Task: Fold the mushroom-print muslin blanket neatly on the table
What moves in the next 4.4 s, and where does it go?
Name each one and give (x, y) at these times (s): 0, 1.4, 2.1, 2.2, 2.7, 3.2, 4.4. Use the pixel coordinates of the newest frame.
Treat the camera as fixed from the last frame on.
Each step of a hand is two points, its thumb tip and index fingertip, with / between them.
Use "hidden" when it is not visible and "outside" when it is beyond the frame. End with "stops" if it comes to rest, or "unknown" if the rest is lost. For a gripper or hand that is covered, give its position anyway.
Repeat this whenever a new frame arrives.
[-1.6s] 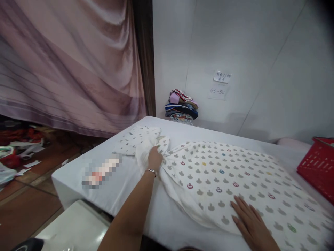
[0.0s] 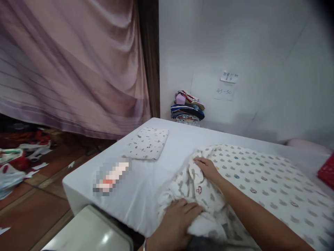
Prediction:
white mushroom-print muslin blanket: (237, 188) (239, 195) (221, 163) (221, 163) (219, 162) (223, 167) (211, 159)
left hand: (195, 241)/(206, 212) (179, 173)/(183, 168) (172, 114)/(166, 109) (172, 123)/(169, 119) (150, 164)/(148, 163) (144, 166)/(138, 163) (137, 163)/(137, 161)
right hand: (196, 161)/(193, 160) (208, 161)/(204, 151) unknown

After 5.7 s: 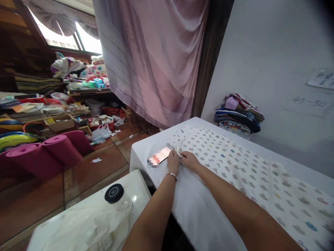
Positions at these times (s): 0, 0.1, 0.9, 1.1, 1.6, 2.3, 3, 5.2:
white mushroom-print muslin blanket: (264, 181) (263, 181) (263, 182) (265, 182) (263, 184) (263, 183) (264, 182) (273, 197)
smartphone with lit screen: (160, 156) (160, 156) (160, 156) (160, 156) (162, 154) (158, 153) (151, 147) (151, 147)
right hand: (184, 158)/(179, 159) (184, 158)/(178, 159) (179, 160)/(177, 157) (178, 161)/(176, 157) (184, 158)/(181, 154) (184, 158)/(180, 155) (184, 157)/(179, 152) (233, 218)/(226, 213)

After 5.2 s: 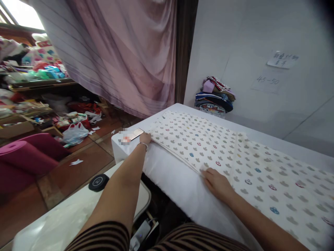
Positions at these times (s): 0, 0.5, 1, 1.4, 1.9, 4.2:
white mushroom-print muslin blanket: (234, 157) (235, 156) (233, 156) (234, 156) (233, 158) (226, 148)
right hand: (205, 178)/(201, 176) (184, 158)/(185, 161) (180, 162)/(181, 161) (183, 160)/(180, 160) (182, 160)/(180, 161) outside

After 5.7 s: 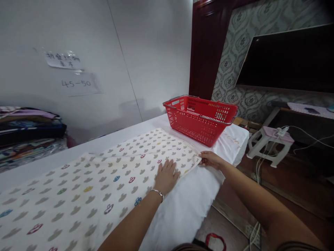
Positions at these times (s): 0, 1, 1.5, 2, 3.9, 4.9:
white mushroom-print muslin blanket: (78, 192) (83, 189) (81, 191) (77, 193) (90, 220) (83, 220)
left hand: (178, 173)/(177, 164) (191, 157)/(193, 158) (196, 162)/(198, 159) (195, 172)/(197, 167) outside outside
right hand: (198, 156)/(199, 156) (198, 157)/(196, 154) (198, 157)/(197, 155) (202, 159)/(200, 158) (184, 187)/(179, 184) (135, 240)/outside

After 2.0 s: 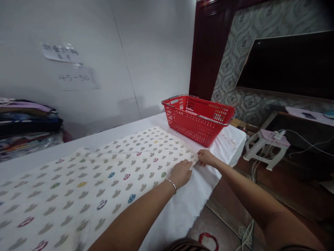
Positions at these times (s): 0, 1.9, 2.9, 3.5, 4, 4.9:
white mushroom-print muslin blanket: (70, 187) (82, 214) (75, 214) (68, 221) (74, 218) (65, 223)
left hand: (190, 171)/(193, 166) outside outside outside outside outside
right hand: (199, 159)/(197, 158) (179, 185)/(175, 182) (127, 235)/(116, 247) outside (125, 246)/outside outside

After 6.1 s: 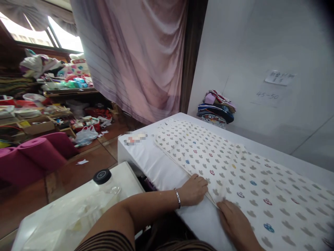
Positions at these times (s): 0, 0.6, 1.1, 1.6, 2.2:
left hand: (204, 195)/(203, 193) (201, 193)/(200, 192) (191, 182)/(191, 183) (186, 172)/(186, 174) (176, 160)/(177, 162)
right hand: (223, 209)/(216, 207) (216, 204)/(208, 201) (214, 202)/(207, 196) (211, 196)/(204, 193) (206, 194)/(200, 189)

